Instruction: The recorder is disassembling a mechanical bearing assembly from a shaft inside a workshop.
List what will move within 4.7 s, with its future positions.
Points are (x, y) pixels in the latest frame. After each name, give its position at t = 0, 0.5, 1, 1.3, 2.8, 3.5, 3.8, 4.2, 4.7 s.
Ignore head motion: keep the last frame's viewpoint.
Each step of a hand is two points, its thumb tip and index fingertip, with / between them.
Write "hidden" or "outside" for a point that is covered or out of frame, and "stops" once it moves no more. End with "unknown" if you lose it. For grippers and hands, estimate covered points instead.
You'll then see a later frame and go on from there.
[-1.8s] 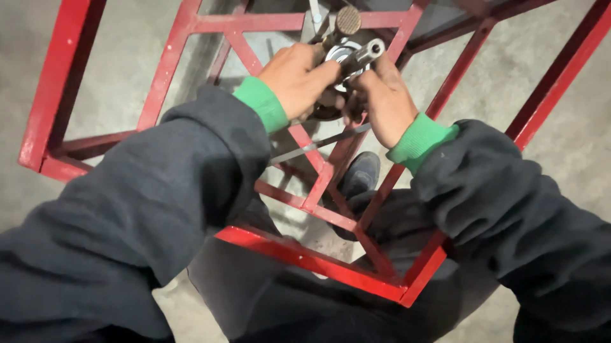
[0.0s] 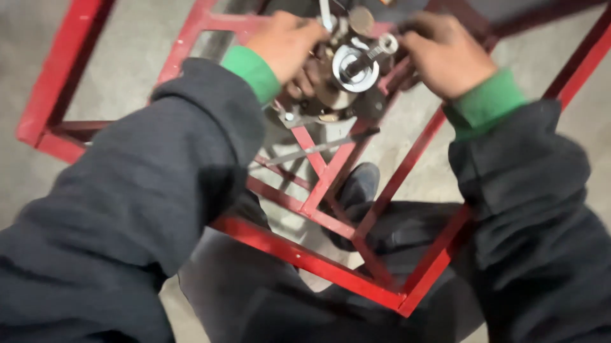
cylindrical metal bearing housing: (354, 69) (312, 81) (375, 93) (356, 100) (322, 66) (330, 66) (341, 62) (350, 67) (357, 64)
left hand: (324, 33)/(326, 56) (317, 113)/(332, 100) (359, 78)/(370, 87) (348, 87)/(348, 95) (307, 42)/(303, 64) (327, 35)/(325, 49) (336, 34)/(332, 56) (345, 39)/(338, 60) (351, 36)/(348, 57)

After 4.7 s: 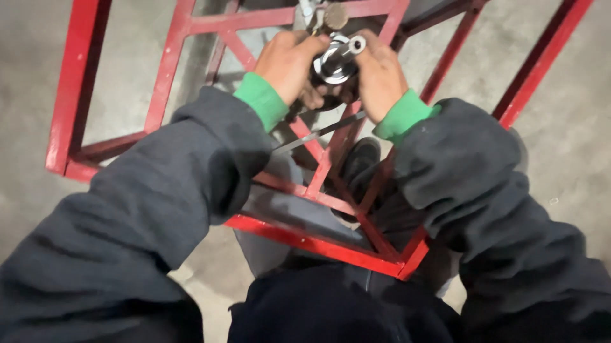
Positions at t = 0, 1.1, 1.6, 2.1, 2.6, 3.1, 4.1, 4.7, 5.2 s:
cylindrical metal bearing housing: (334, 65) (331, 67) (326, 61) (322, 55) (324, 48) (312, 43) (318, 41) (313, 42) (309, 37)
left hand: (322, 36)/(324, 57) (313, 42)/(323, 55) (302, 37)/(316, 54) (300, 42)/(302, 81) (280, 9)/(293, 29) (287, 11)/(290, 23) (299, 9)/(299, 27) (293, 9)/(294, 29) (286, 9)/(288, 25)
right hand: (354, 39)/(339, 49) (360, 40)/(341, 53) (355, 46)/(338, 53) (359, 25)/(333, 41) (348, 21)/(343, 20) (332, 8)/(324, 20) (338, 8)/(335, 3) (332, 13)/(327, 12) (330, 10)/(325, 7)

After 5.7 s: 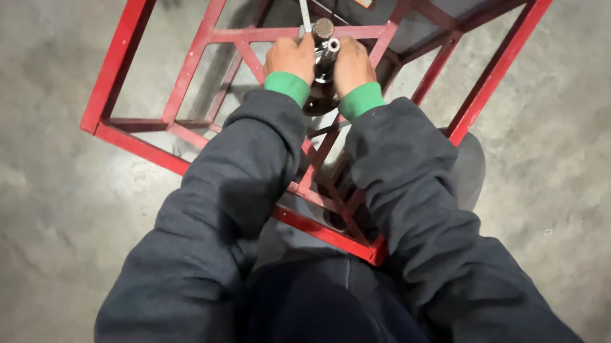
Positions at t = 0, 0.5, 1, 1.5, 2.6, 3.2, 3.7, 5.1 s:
cylindrical metal bearing housing: (324, 63) (326, 69) (314, 63) hidden (343, 49) (350, 54) (355, 64) (350, 59)
left hand: (309, 33)/(303, 54) (311, 37)/(302, 53) (298, 31)/(291, 42) (339, 73)/(333, 68) (347, 77)/(346, 56) (346, 58)/(344, 47) (342, 57)/(339, 47) (358, 125)/(352, 66)
right hand: (347, 42)/(339, 49) (354, 38)/(341, 50) (339, 38)/(321, 58) (351, 69)/(345, 59) (356, 62)/(354, 48) (361, 60)/(356, 50) (407, 24)/(388, 34) (357, 59)/(359, 23)

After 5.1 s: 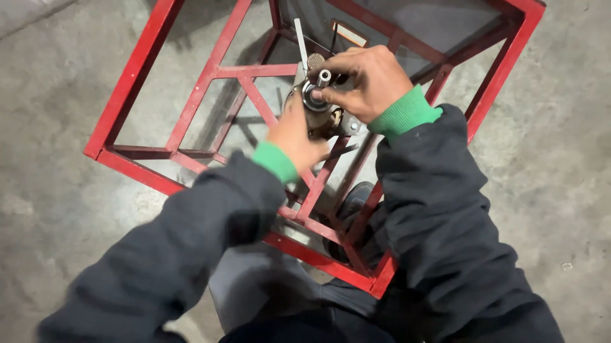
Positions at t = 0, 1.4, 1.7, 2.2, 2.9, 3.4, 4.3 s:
cylindrical metal bearing housing: (318, 97) (327, 90) (315, 79) (300, 81) (298, 76) (277, 106) (277, 106)
left hand: (327, 156)/(320, 103) (312, 79)/(320, 79) (291, 70)/(304, 70) (310, 185)/(304, 174) (286, 78)/(295, 90) (265, 97)/(258, 57) unknown
right hand: (314, 97)/(314, 67) (341, 83)/(328, 81) (367, 54)/(358, 58) (369, 69)/(363, 59) (330, 57)/(317, 73) (346, 38)/(333, 43) (360, 41)/(344, 48)

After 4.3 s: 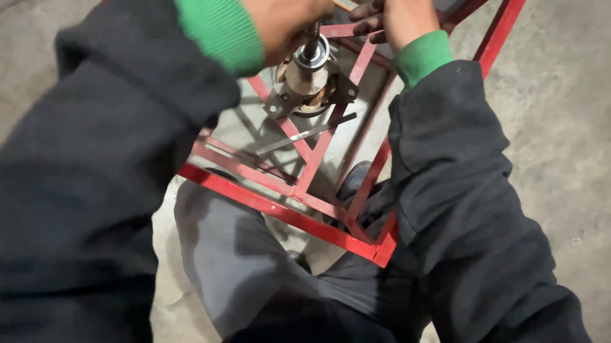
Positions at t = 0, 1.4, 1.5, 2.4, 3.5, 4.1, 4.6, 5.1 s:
cylindrical metal bearing housing: (310, 52) (310, 52) (310, 52) (324, 47) (329, 44) (323, 55) (320, 65) (312, 55)
right hand: outside outside/(362, 2) outside/(358, 4) (338, 33)/(332, 40) (339, 22)/(327, 49) (341, 36)/(320, 50) (338, 45)/(321, 64) (327, 65)/(330, 58)

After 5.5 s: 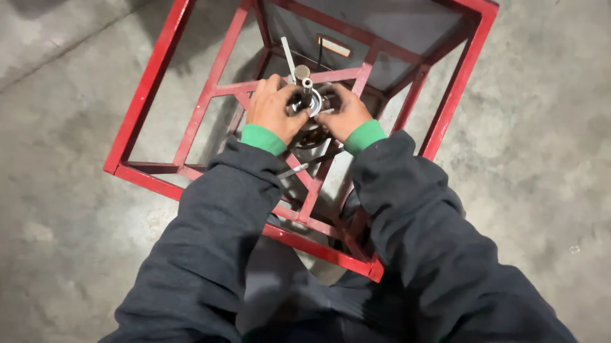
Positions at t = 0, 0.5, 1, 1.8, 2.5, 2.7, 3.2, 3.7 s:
cylindrical metal bearing housing: (307, 103) (304, 104) (309, 105) (328, 81) (419, 110) (420, 114) (426, 133) (467, 177)
small metal clip: hidden hidden hidden (240, 47) (266, 111) (322, 99) (311, 156) (302, 200)
left hand: (308, 112)/(300, 94) (309, 110)/(296, 93) (317, 100)/(305, 79) (250, 45)/(238, 38) (278, 117)/(268, 102) (317, 110)/(308, 85) (316, 122)/(312, 84) (307, 198)/(310, 190)
right hand: (319, 115)/(320, 92) (311, 116)/(314, 96) (312, 119)/(315, 95) (340, 102)/(337, 69) (453, 97)/(436, 83) (445, 96)/(435, 87) (454, 117)/(447, 103) (533, 156)/(486, 144)

